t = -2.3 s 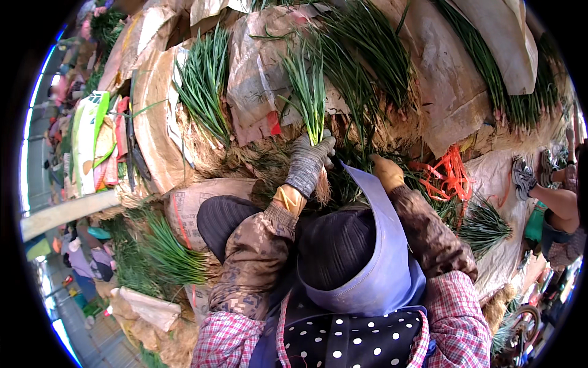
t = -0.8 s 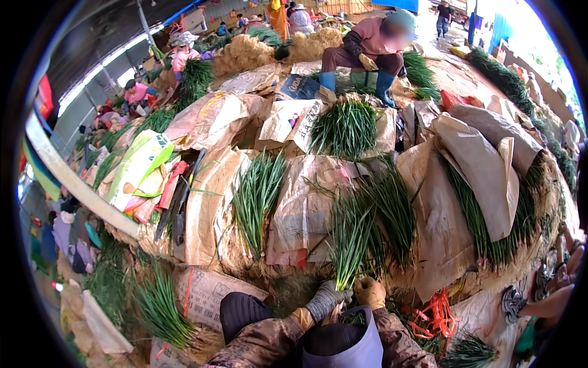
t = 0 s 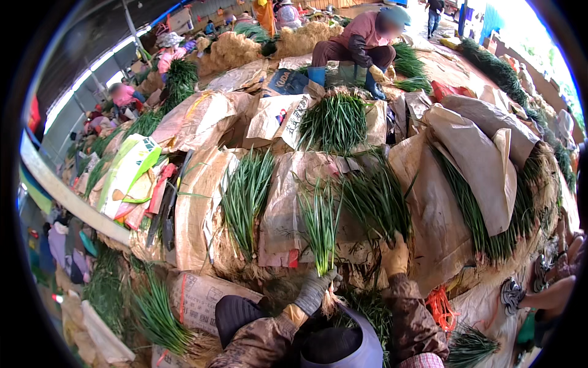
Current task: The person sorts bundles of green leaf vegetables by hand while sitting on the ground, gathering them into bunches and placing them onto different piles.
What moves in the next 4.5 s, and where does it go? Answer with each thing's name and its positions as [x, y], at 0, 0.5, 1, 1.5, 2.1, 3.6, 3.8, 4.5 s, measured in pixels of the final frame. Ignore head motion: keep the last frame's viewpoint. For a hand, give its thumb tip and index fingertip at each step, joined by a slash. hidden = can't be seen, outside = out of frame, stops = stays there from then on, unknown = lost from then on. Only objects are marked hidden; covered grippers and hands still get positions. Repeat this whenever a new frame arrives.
bunch of green onions: [322, 239] [316, 239] [308, 242] [312, 245] [314, 244] [318, 244] [320, 230] [327, 249]
left hand: [334, 272]/[334, 273] [327, 269]/[326, 267] [323, 268]/[323, 268] [325, 269]/[323, 269] [327, 267]/[325, 267] [331, 270]/[330, 268] [329, 265]/[329, 264] [348, 283]/[345, 282]
right hand: [381, 245]/[396, 233] [348, 308]/[351, 305] [367, 360]/[370, 362] outside outside [392, 365]/[395, 361] outside [362, 292]/[363, 291]

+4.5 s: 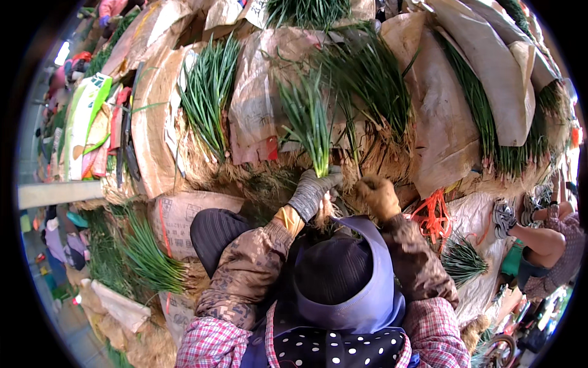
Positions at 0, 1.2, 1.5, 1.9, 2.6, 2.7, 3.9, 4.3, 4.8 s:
bunch of green onions: [313, 133] [299, 141] [308, 140] [310, 137] [319, 135] [315, 135] [313, 137] [321, 137] [301, 123]
left hand: [341, 175]/[338, 173] [334, 172]/[333, 169] [338, 172]/[332, 179] [338, 176]/[331, 179] [343, 176]/[338, 176] [340, 177]/[333, 179] [339, 177]/[335, 174] [341, 179]/[334, 178] [331, 165]/[324, 159]
right hand: [358, 185]/[359, 184] [355, 169]/[358, 168] [339, 188]/[337, 188] [343, 186]/[347, 184] [340, 204]/[344, 198] [341, 195]/[344, 192] [354, 195]/[354, 194] [347, 165]/[342, 165] [355, 169]/[365, 159]

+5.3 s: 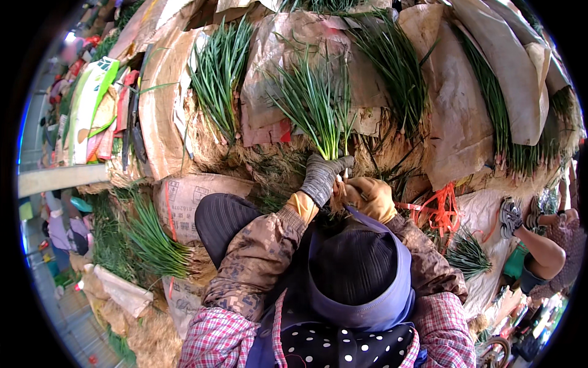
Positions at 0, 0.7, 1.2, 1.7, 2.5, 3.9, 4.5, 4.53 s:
bunch of green onions: [322, 120] [332, 117] [337, 130] [358, 138] [324, 114] [349, 121] [354, 128] [348, 123]
left hand: [352, 157]/[347, 162] [359, 166]/[353, 160] [353, 180]/[345, 178] [363, 192]/[359, 187] [352, 164]/[348, 161] [365, 171]/[358, 172] [374, 175]/[370, 176] [372, 168]/[370, 169]
right hand: [353, 184]/[354, 176] [374, 139]/[370, 140] [359, 168]/[362, 165] [378, 137]/[380, 134] [387, 108]/[394, 111] [366, 158]/[369, 156] [384, 172]/[390, 172] [381, 175]/[388, 175]

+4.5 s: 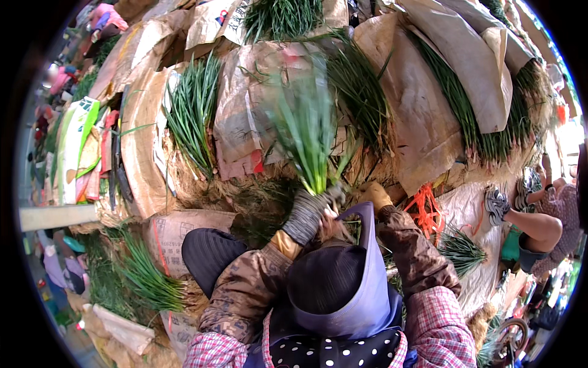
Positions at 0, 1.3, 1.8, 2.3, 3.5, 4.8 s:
bunch of green onions: [311, 147] [304, 147] [301, 146] [280, 153] [287, 145] [295, 145]
left hand: [339, 186]/[338, 188] [335, 185]/[329, 183] [330, 180]/[325, 186] [316, 171]/[317, 177] [318, 179]/[315, 177] [325, 187]/[319, 184]
right hand: [354, 191]/[361, 189] [342, 188]/[348, 186] [333, 160]/[329, 157] [361, 145]/[372, 139] [346, 194]/[350, 192] [355, 230]/[357, 226]

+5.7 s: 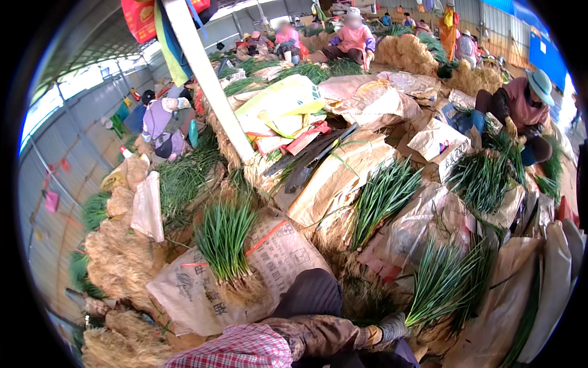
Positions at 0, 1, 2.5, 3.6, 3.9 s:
bunch of green onions: [436, 293] [430, 293] [421, 281] [438, 272] [415, 285]
left hand: [408, 327]/[402, 323] [407, 340]/[402, 339] [426, 328]/[432, 327] [440, 313]/[439, 314] [412, 323]/[410, 323]
right hand: [412, 335]/[417, 333] [416, 335]/[418, 335] [420, 327]/[436, 308] [429, 338]/[437, 328] [398, 360]/[403, 353]

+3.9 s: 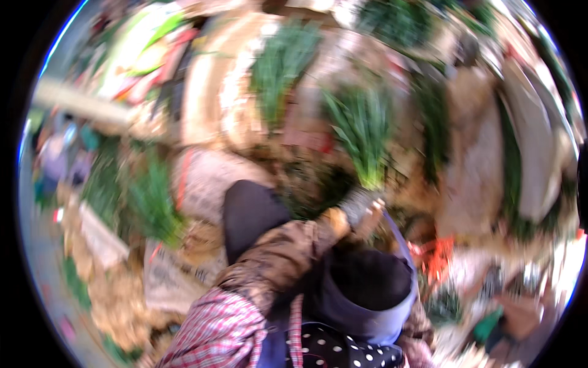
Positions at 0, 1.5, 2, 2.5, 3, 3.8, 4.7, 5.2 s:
bunch of green onions: [365, 147] [376, 147] [368, 149] [382, 155] [371, 144] [367, 142] [373, 147] [355, 136]
loose pile of untrimmed green onions: [432, 124] [432, 124] [432, 124] [432, 124] [432, 124] [422, 143] [429, 141] [429, 141]
left hand: [382, 192]/[380, 193] [384, 200]/[380, 194] [381, 197]/[377, 191] [385, 203]/[381, 199] [377, 196]/[374, 194] [377, 192]/[372, 191] [375, 197]/[365, 197] [370, 185]/[366, 182]
right hand: [388, 233]/[389, 223] [390, 185]/[386, 187] [435, 162]/[441, 162] [389, 193]/[388, 194] [419, 189]/[431, 186] [388, 202]/[391, 199] [390, 184]/[383, 179] [373, 202]/[378, 192]

